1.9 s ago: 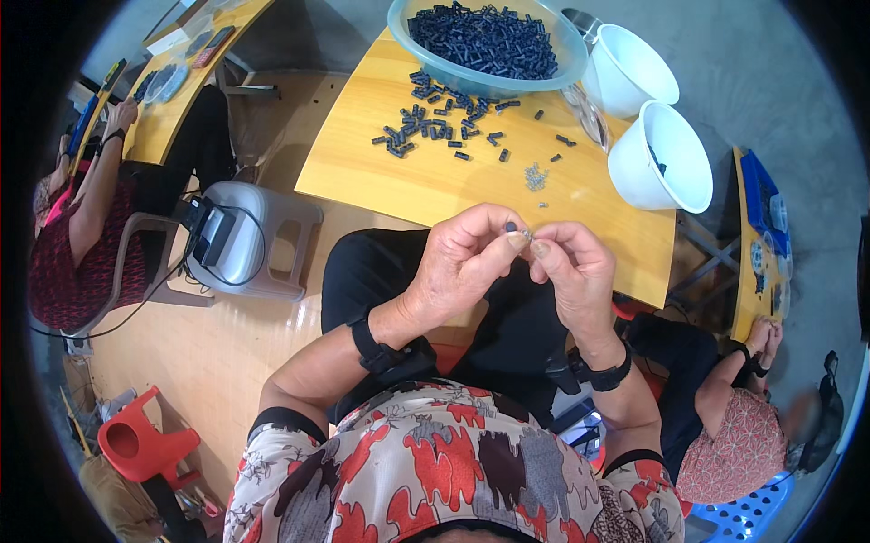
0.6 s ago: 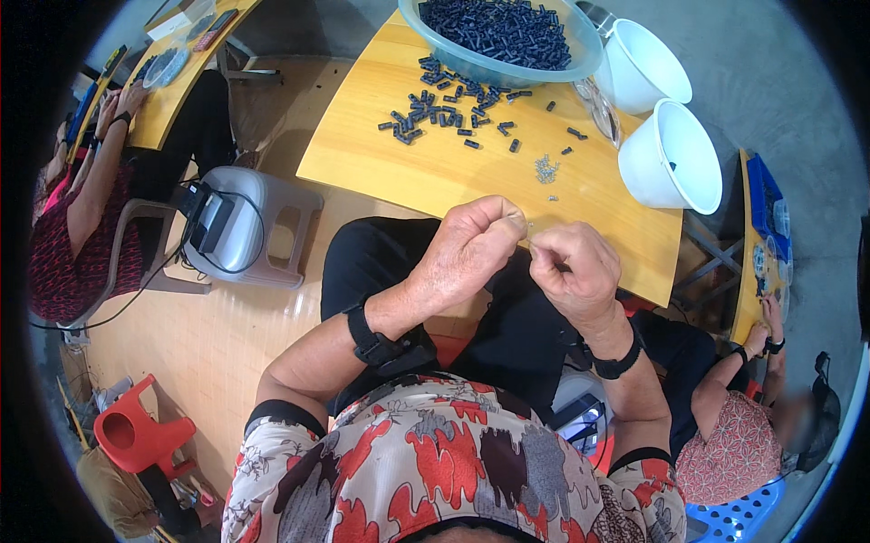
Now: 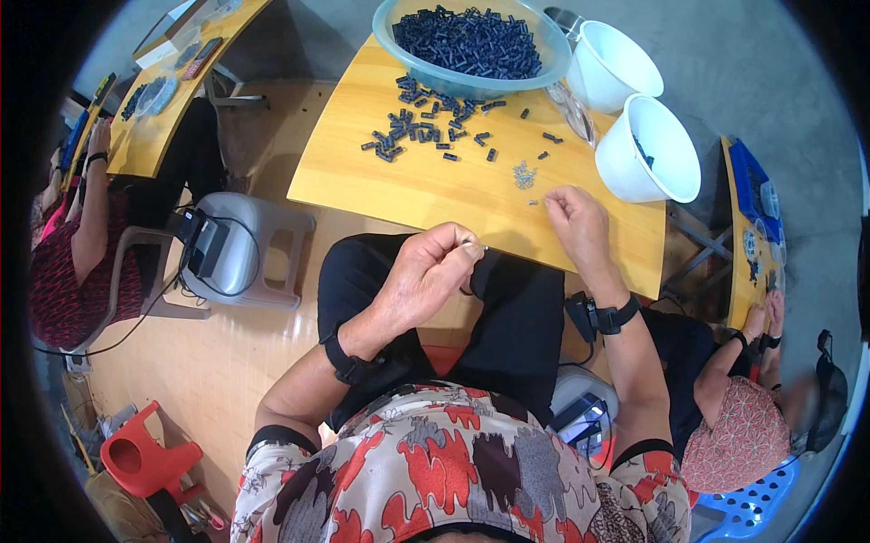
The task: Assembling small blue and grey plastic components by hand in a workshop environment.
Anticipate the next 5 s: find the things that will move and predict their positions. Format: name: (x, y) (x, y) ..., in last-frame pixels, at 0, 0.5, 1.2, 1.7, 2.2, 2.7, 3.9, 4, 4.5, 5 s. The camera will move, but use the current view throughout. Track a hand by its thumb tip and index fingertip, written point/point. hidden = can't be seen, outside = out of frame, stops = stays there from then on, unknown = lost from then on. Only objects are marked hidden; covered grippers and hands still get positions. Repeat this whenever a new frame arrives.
dark blue plastic sleeve: hidden (483, 283) (474, 331) (475, 344) (470, 347) (474, 346) (457, 320) stops
tiny grey metal insert: (505, 252) (488, 281) (498, 325) (490, 335) (491, 340) (483, 344) (468, 321) (468, 319) (470, 316) (464, 324)
left hand: (471, 246)/(476, 261) (471, 284)/(475, 296) (473, 349)/(489, 325) (471, 361)/(468, 344) (469, 362)/(465, 347) (470, 362)/(472, 347) (447, 331)/(461, 311) (448, 331)/(462, 313) (445, 336)/(461, 315) (443, 335)/(462, 321)
right hand: (551, 205)/(554, 200) (492, 291)/(490, 274) (506, 332)/(502, 317) (497, 339)/(496, 332) (504, 339)/(502, 337) (495, 344)/(493, 343) (475, 324)/(476, 320) (475, 323)/(476, 319) (481, 320)/(478, 314) (478, 325)/(475, 322)

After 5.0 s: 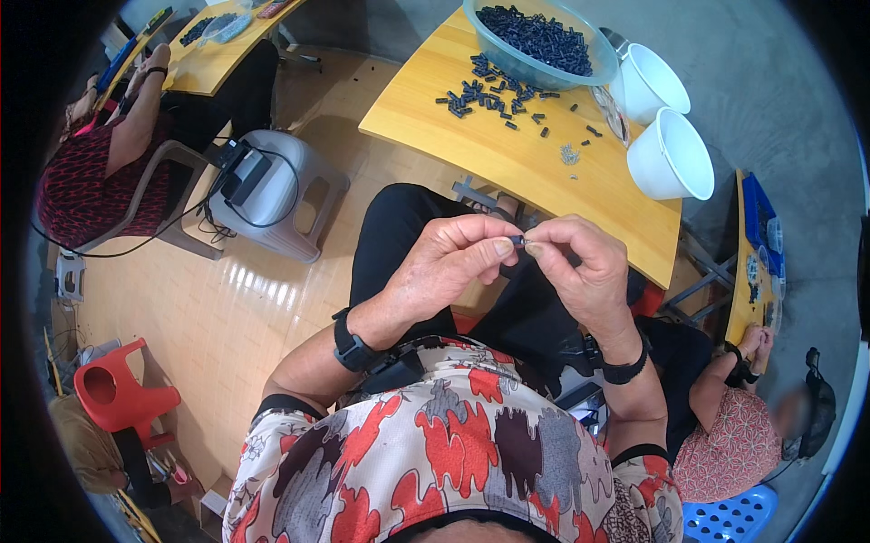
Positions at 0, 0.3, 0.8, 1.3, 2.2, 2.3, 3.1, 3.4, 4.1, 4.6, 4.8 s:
dark blue plastic sleeve: (517, 240) (518, 239) (518, 234) (513, 245) (519, 205) (518, 201) (521, 238) (519, 252) (513, 249) stops
tiny grey metal insert: (525, 240) hidden hidden hidden (523, 205) (522, 200) (530, 236) hidden hidden hidden hidden
short dark blue plastic piece: (586, 143) (586, 143) (586, 143) (586, 143) (588, 143) (588, 141) (538, 232) (532, 238) (518, 250) (531, 240) (529, 243)
left hand: (506, 246)/(519, 243) (507, 242)/(522, 245) (509, 236)/(522, 243) (508, 251)/(518, 249) (508, 206)/(519, 212) (508, 202)/(521, 207) (509, 245)/(520, 249) (509, 260)/(516, 265) (507, 261)/(514, 256) (510, 256)/(524, 241) (508, 260)/(523, 244)
right hand: (536, 244)/(536, 237) (536, 241)/(533, 232) (537, 237)/(536, 227) (531, 247)/(532, 238) (590, 150)/(591, 146) (593, 151)/(595, 147) (552, 242)/(553, 234) (549, 260)/(548, 258) (533, 256)/(535, 253) (541, 255)/(545, 234) (542, 252)/(545, 235)

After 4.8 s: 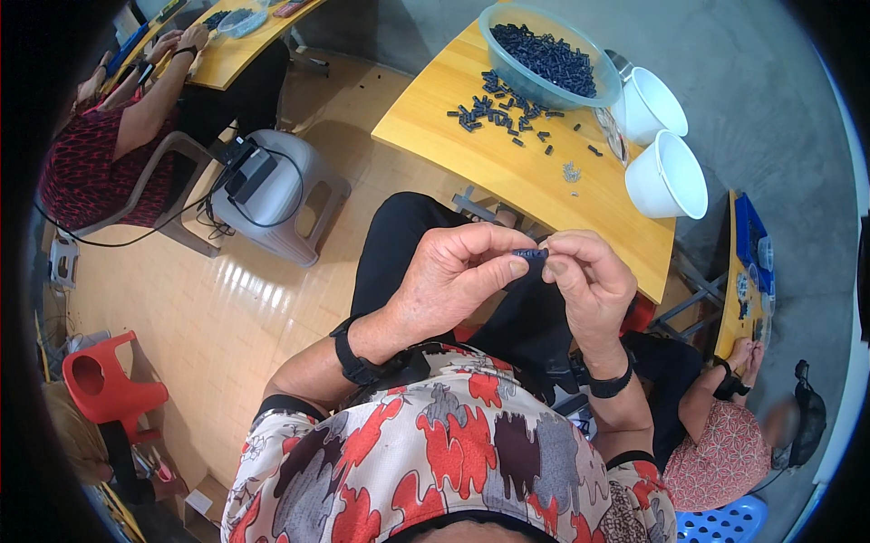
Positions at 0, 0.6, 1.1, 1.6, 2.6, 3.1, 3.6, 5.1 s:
short dark blue plastic piece: (540, 254) (542, 251) (532, 248) (534, 251) (546, 246) (545, 255) (540, 253) (539, 230)
left hand: (517, 269)/(531, 255) (513, 274)/(531, 259) (509, 258)/(522, 254) (512, 257)/(526, 267) (524, 250)/(538, 260) (523, 258)/(531, 277) (518, 257)/(528, 275) (511, 236)/(530, 244)
right hand: (547, 263)/(551, 248) (540, 261)/(542, 249) (508, 281)/(538, 238) (513, 266)/(533, 239) (517, 265)/(539, 232) (541, 261)/(535, 247) (531, 265)/(535, 243) (523, 246)/(536, 221)

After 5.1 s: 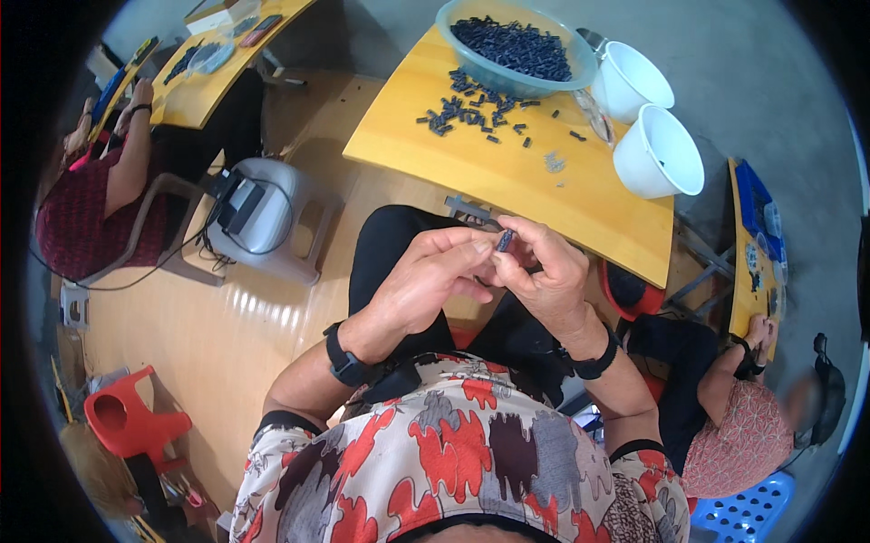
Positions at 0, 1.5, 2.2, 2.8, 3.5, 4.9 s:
dark blue plastic sleeve: (526, 141) (527, 139) (499, 252) (489, 253) (487, 248) (486, 257)
tiny grey metal insert: hidden hidden hidden hidden (561, 166) (517, 252)
left hand: (481, 244)/(505, 248) (467, 233)/(482, 237) (482, 257)/(486, 256) (473, 259)/(486, 255) (470, 256)/(484, 251) (464, 253)/(490, 244)
right hand: (498, 252)/(507, 224) (529, 146)/(526, 145) (534, 238)/(537, 230) (562, 190)/(561, 185) (566, 169)/(563, 165) (518, 260)/(513, 244)

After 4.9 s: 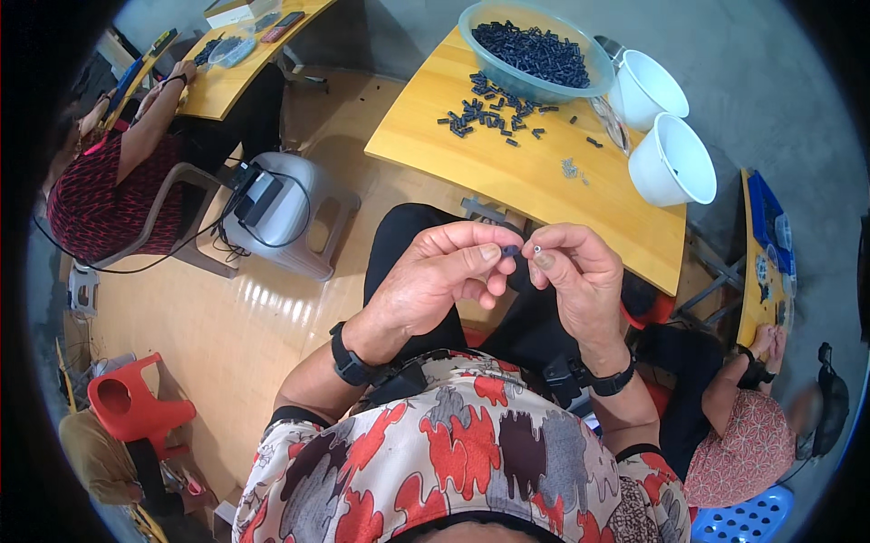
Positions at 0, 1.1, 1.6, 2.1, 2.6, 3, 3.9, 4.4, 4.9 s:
dark blue plastic sleeve: (510, 251) (508, 265) (505, 261) (523, 277) (528, 283) (525, 282) (515, 272) (499, 248) (493, 226)
tiny grey metal insert: (537, 250) (546, 272) (539, 280) (534, 281) (537, 284) hidden hidden hidden (497, 223)
left hand: (487, 248)/(512, 241) (498, 271)/(513, 257) (485, 268)/(501, 249) (505, 279)/(523, 267) (507, 284)/(521, 280) (505, 281)/(521, 280) (502, 273)/(512, 286) (490, 251)/(497, 257) (484, 232)/(493, 234)
right hand: (538, 257)/(533, 242) (549, 279)/(541, 264) (536, 294)/(543, 276) (525, 297)/(539, 281) (529, 299)/(540, 283) (534, 294)/(541, 281) (523, 277)/(528, 269) (507, 250)/(505, 242) (515, 198)/(516, 193)

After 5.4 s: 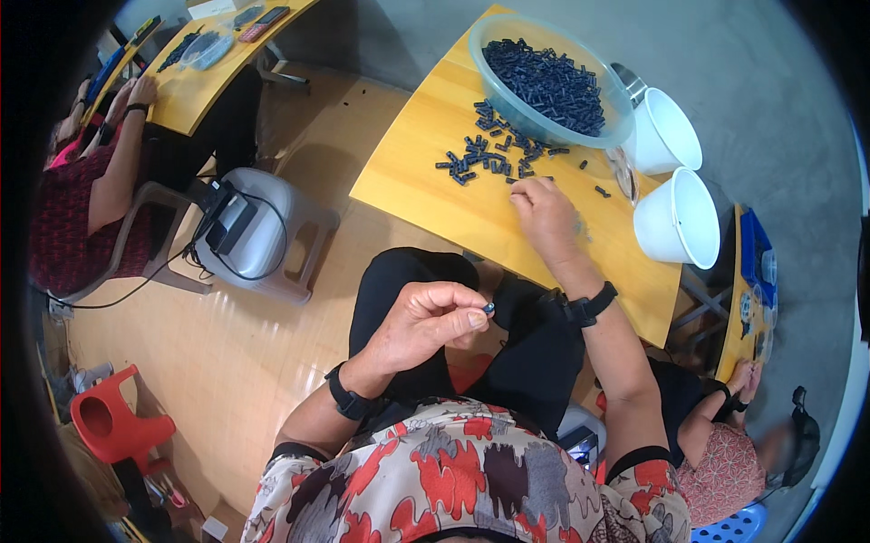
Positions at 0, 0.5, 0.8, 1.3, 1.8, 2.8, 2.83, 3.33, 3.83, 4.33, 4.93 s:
dark blue plastic sleeve: (488, 308) (505, 335) (511, 352) (523, 382) (530, 391) (527, 409) (526, 409) (521, 406) (518, 399) (488, 358) (479, 318)
tiny grey metal insert: (491, 307) (509, 332) (515, 349) (527, 380) (533, 390) hidden hidden hidden (522, 397) (491, 355) (482, 316)
dark blue plastic sleeve: (511, 181) (556, 291) (567, 341) (566, 380) (565, 398) (546, 426) (546, 426) (543, 424) (565, 392) hidden hidden
left hand: (474, 319)/(483, 318) (493, 346)/(501, 341) unknown
right hand: (512, 201)/(516, 191) (558, 291)/(551, 276) (569, 339)/(565, 322) (557, 378)/(565, 363) (561, 389)/(564, 379) (541, 415)/(547, 403) (539, 416)/(545, 403) (532, 414)/(538, 402) (560, 387)/(567, 369) (533, 222)/(534, 216) (539, 187)/(546, 183)

